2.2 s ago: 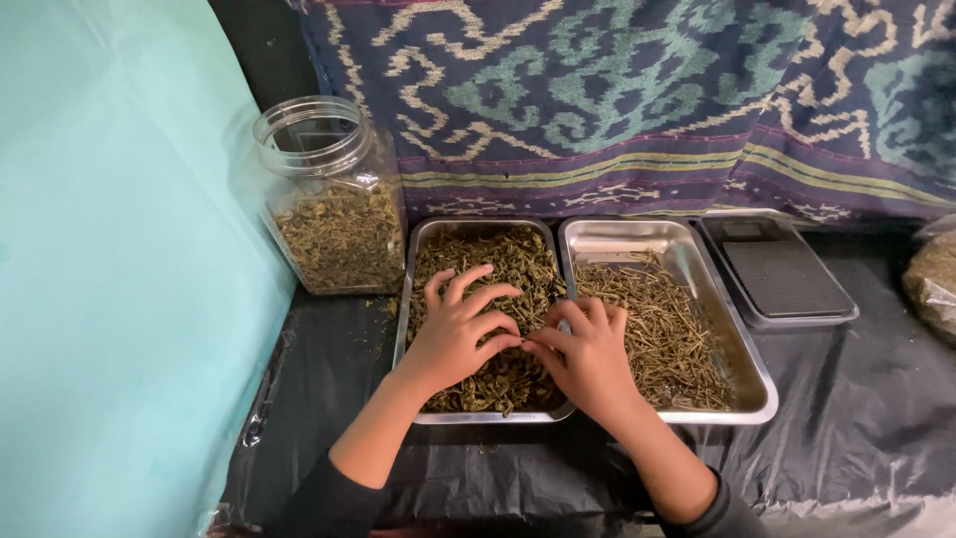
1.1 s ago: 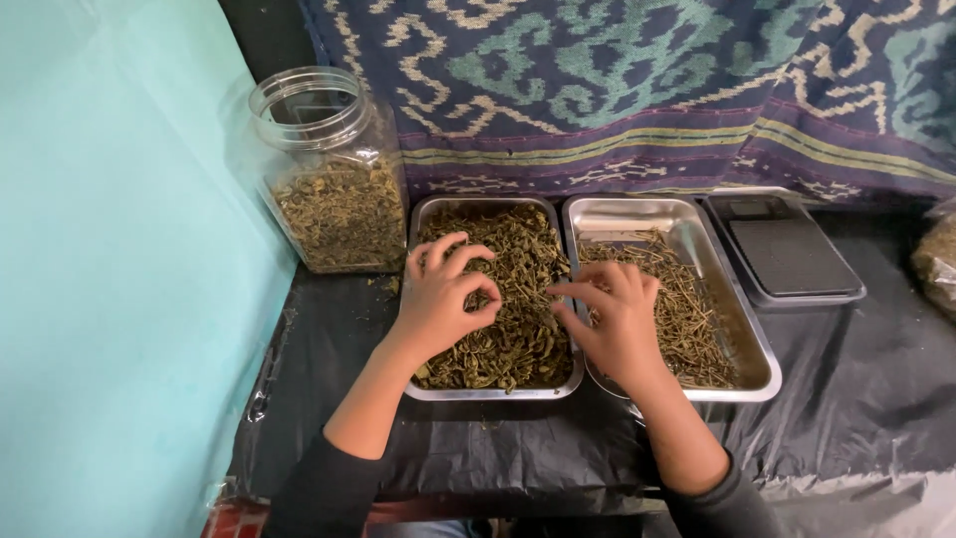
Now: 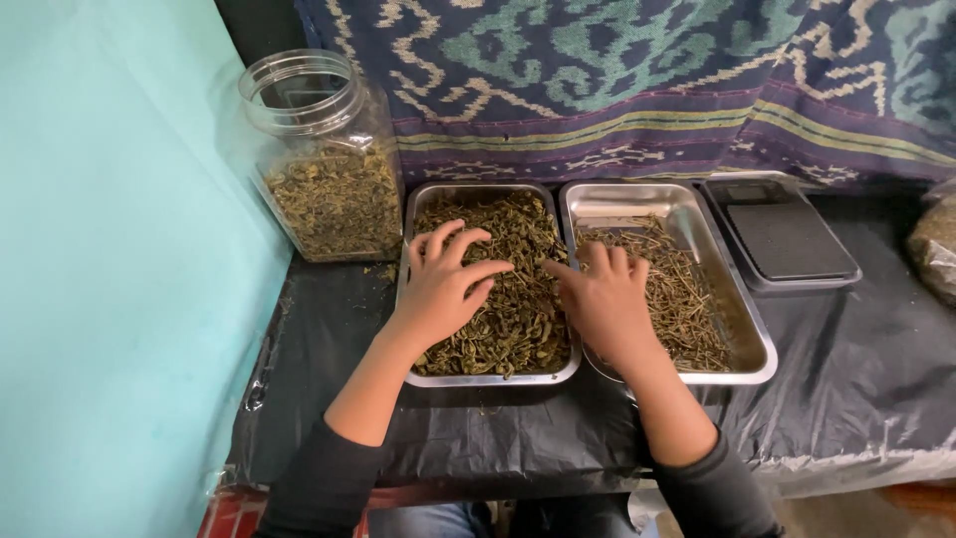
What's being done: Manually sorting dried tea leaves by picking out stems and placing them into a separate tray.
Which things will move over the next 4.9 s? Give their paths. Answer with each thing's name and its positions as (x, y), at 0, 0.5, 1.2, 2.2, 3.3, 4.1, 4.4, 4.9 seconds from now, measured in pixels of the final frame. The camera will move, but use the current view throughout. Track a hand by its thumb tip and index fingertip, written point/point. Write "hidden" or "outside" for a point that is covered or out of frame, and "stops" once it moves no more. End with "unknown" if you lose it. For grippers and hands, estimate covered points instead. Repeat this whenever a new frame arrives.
left hand: (489, 279)/(504, 272) (504, 292)/(505, 289) (522, 309)/(522, 288) (514, 302)/(520, 293) (516, 300)/(531, 279) (519, 287)/(506, 287) (528, 295)/(516, 293) (512, 313)/(515, 313)
right hand: (566, 284)/(549, 267) (541, 294)/(546, 289) (531, 298)/(537, 305) (629, 261)/(647, 249) (583, 271)/(593, 275) (619, 268)/(631, 253) (535, 299)/(537, 291) (632, 258)/(652, 243)

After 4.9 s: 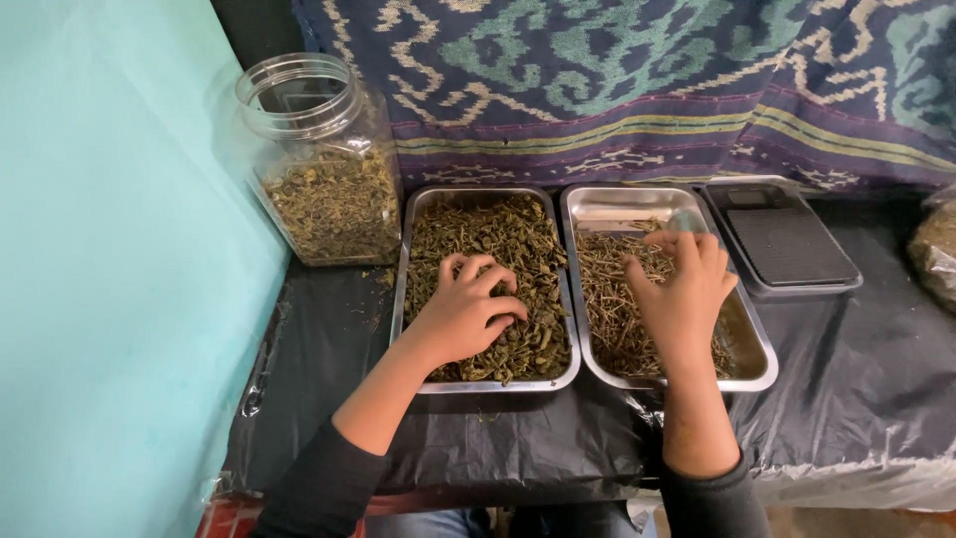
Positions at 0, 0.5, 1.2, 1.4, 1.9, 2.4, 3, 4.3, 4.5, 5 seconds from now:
left hand: (512, 318)/(515, 318) (517, 315)/(505, 312) (478, 316)/(469, 316) (481, 321)/(467, 323) (515, 301)/(511, 305) (455, 326)/(465, 332) (465, 332)/(476, 333) (490, 306)/(480, 305) (496, 300)/(485, 300) (508, 310)/(495, 310)
right hand: (632, 263)/(652, 248) (553, 299)/(558, 294) (640, 269)/(650, 237) (628, 270)/(635, 239) (518, 318)/(520, 300) (621, 259)/(632, 253) (627, 253)/(644, 231) (619, 260)/(629, 239) (613, 264)/(622, 241) (516, 320)/(516, 299)

